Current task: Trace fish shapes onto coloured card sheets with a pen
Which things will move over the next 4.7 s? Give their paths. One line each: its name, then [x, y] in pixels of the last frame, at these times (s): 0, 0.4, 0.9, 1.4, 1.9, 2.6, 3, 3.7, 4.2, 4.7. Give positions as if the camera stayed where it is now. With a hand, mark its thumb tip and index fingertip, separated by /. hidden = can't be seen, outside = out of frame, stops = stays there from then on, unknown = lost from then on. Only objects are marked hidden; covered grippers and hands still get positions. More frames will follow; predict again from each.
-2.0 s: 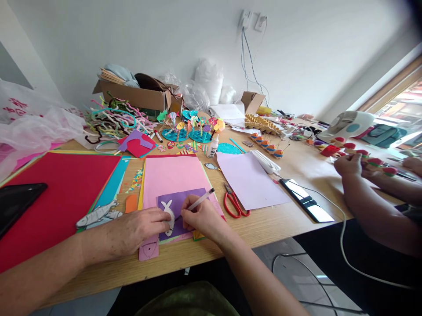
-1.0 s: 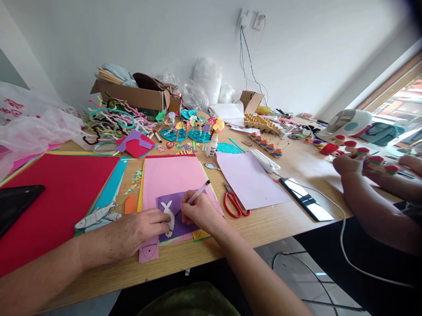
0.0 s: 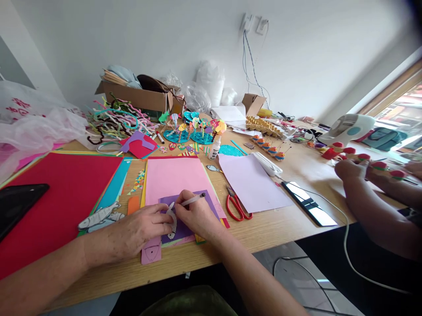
right hand: [178, 208]/[178, 209] [179, 207]/[178, 208] [181, 204]/[180, 204] [182, 201]/[180, 202] [182, 200]/[181, 202] [179, 203]/[178, 204] [177, 206]/[175, 207] [175, 205]/[172, 206] [171, 204]/[169, 205] [171, 204]/[168, 205]

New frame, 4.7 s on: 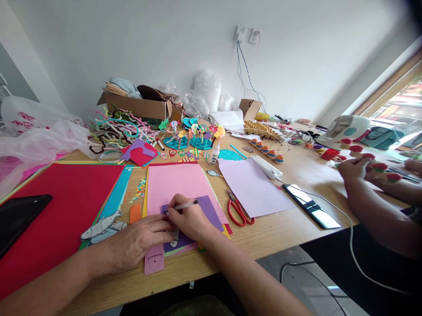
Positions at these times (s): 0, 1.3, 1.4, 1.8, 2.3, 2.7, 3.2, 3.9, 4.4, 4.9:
clear pen with black tip: [183, 205] [188, 211] [191, 211] [191, 211] [189, 212] [187, 214] [191, 215] [202, 218] [190, 217] [189, 219]
left hand: [158, 241]/[178, 245] [159, 242]/[177, 243] [160, 244]/[177, 243] [161, 246]/[175, 243] [162, 244]/[178, 243] [161, 243]/[177, 244] [161, 241]/[178, 239] [162, 236]/[176, 244] [158, 234]/[175, 240] [155, 225]/[170, 227]
right hand: [172, 211]/[170, 212] [177, 217]/[176, 218] [177, 216]/[177, 218] [177, 215]/[177, 218] [177, 218]/[175, 220] [176, 222]/[173, 223] [179, 221]/[176, 222] [186, 220]/[185, 223] [176, 224]/[172, 225] [176, 224]/[172, 226]

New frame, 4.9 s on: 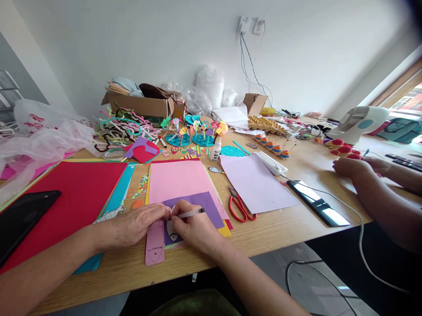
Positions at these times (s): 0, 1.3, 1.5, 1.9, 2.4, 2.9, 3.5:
clear pen with black tip: [189, 214] [186, 217] [186, 217] [187, 217] [188, 220] [190, 222] [195, 227]
right hand: [176, 219]/[172, 221] [174, 221]/[173, 224] [174, 222]/[173, 225] [174, 222]/[172, 226] [176, 227]/[174, 229] [176, 228]/[174, 231] [181, 235]/[179, 239]

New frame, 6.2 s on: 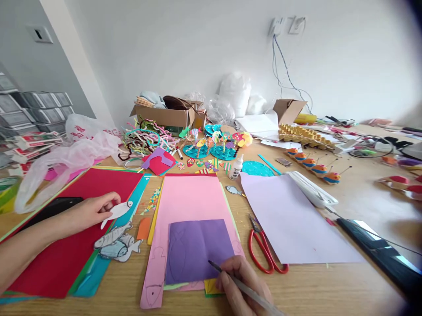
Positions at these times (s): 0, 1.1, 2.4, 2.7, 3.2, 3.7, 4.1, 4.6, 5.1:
clear pen with black tip: [247, 291] [255, 295] [255, 296] [249, 296] [238, 295] [214, 302] [207, 305] stops
striped paper fish template: [113, 236] [112, 236] [210, 270] [206, 264] [199, 256] [194, 253] stops
left hand: [114, 209]/[119, 210] [102, 237]/[122, 229] [184, 255]/[196, 266] [189, 247]/[196, 258] [188, 241]/[197, 249] [180, 228]/[192, 238] [172, 231]/[187, 242] [174, 233]/[190, 246] [176, 234]/[193, 246]
right hand: [224, 270]/[220, 281] [226, 272]/[221, 284] [220, 272]/[219, 263] [219, 272]/[217, 259] [220, 267]/[210, 262] [206, 271]/[194, 273] [197, 269]/[194, 275] [194, 273]/[194, 282] [193, 269]/[193, 282]

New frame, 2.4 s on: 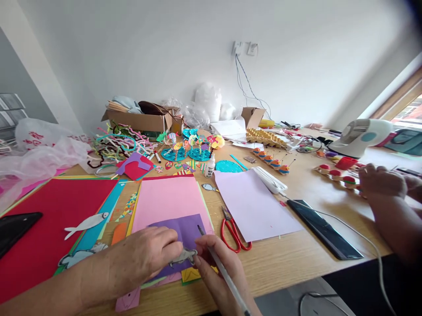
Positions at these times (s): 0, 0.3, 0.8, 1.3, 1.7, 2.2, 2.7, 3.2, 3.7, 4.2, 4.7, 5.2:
clear pen with black tip: [222, 269] [218, 272] [208, 272] [189, 285] [184, 290] [181, 294] [181, 292] [216, 263] [220, 249] [210, 250] [215, 255] [204, 269]
striped paper fish template: [184, 256] [181, 252] [175, 246] [171, 245] [171, 244] [171, 245] [172, 244] [180, 238] [171, 247] [167, 258] [172, 251] [176, 243]
left hand: [161, 251]/[173, 258] [166, 242]/[173, 251] [165, 237]/[174, 243] [157, 227]/[169, 235] [150, 231]/[165, 239] [152, 233]/[169, 243] [154, 233]/[171, 242] [159, 234]/[176, 227] [165, 233]/[169, 244] [177, 256]/[173, 259] [172, 251]/[180, 244] [174, 231]/[178, 226]
right hand: [194, 258]/[193, 249] [194, 259]/[191, 246] [194, 253]/[184, 250] [182, 259]/[171, 265] [174, 260]/[171, 268] [171, 264]/[172, 274] [170, 262]/[171, 274] [195, 241]/[191, 239] [192, 233]/[195, 232] [175, 256]/[184, 243] [182, 247]/[192, 242] [187, 255]/[187, 241]

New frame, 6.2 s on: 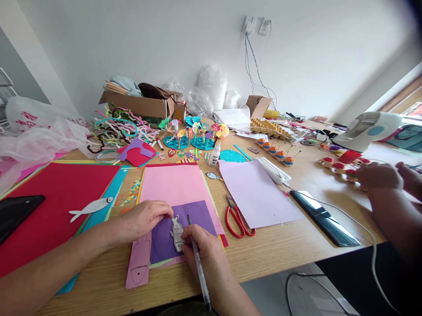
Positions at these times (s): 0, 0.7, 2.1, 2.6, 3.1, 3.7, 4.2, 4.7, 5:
clear pen with black tip: [198, 260] [197, 260] [193, 265] [192, 264] [193, 264] [195, 264] [224, 254] [222, 259] [217, 259]
left hand: [164, 216]/[172, 223] [163, 218]/[176, 227] [162, 223]/[178, 226] [169, 211]/[179, 215] [171, 215]/[181, 217] [168, 220]/[177, 219] [171, 215]/[179, 217] [160, 254]/[182, 252] [155, 259]/[183, 255]
right hand: [190, 249]/[181, 244] [191, 245]/[181, 244] [191, 249]/[180, 245] [190, 250]/[179, 245] [191, 251]/[179, 246] [191, 252]/[181, 241] [204, 240]/[201, 235] [209, 246]/[201, 240] [206, 245]/[198, 241]

